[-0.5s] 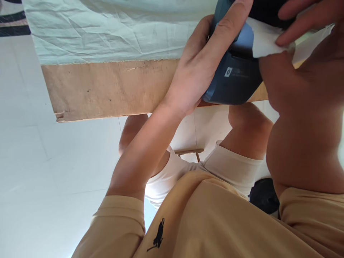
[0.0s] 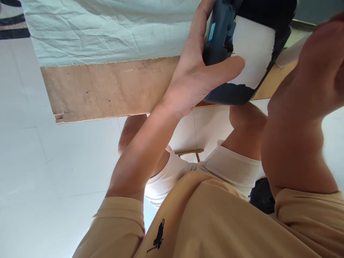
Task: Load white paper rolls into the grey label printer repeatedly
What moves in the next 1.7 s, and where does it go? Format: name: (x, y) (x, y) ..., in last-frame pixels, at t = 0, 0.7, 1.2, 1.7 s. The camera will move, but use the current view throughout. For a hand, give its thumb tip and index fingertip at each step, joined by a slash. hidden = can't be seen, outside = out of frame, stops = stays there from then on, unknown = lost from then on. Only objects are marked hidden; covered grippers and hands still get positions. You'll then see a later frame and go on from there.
dark grey label printer: (247, 47) (250, 43) (260, 48) (255, 57)
white paper roll: (254, 47) (244, 81) (247, 80) (248, 82)
left hand: (226, 57)/outside (256, 46)/(240, 25) (267, 41)/(267, 34) (253, 48)/(262, 36)

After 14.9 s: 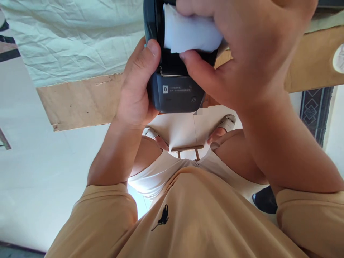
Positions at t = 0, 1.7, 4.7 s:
dark grey label printer: (180, 61) (180, 52) (170, 66)
thin white paper roll: (191, 30) (187, 86) (178, 88)
left hand: (151, 35)/(176, 49) (175, 85)/(163, 23) (166, 61)/(157, 45)

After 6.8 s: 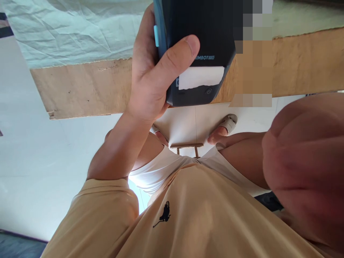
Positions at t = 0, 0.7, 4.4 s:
dark grey label printer: (195, 47) (205, 26) (203, 23)
thin white paper roll: (200, 77) (204, 72) (203, 35)
left hand: (195, 41)/(186, 22) (193, 34)/(192, 2) (182, 18)/(201, 8)

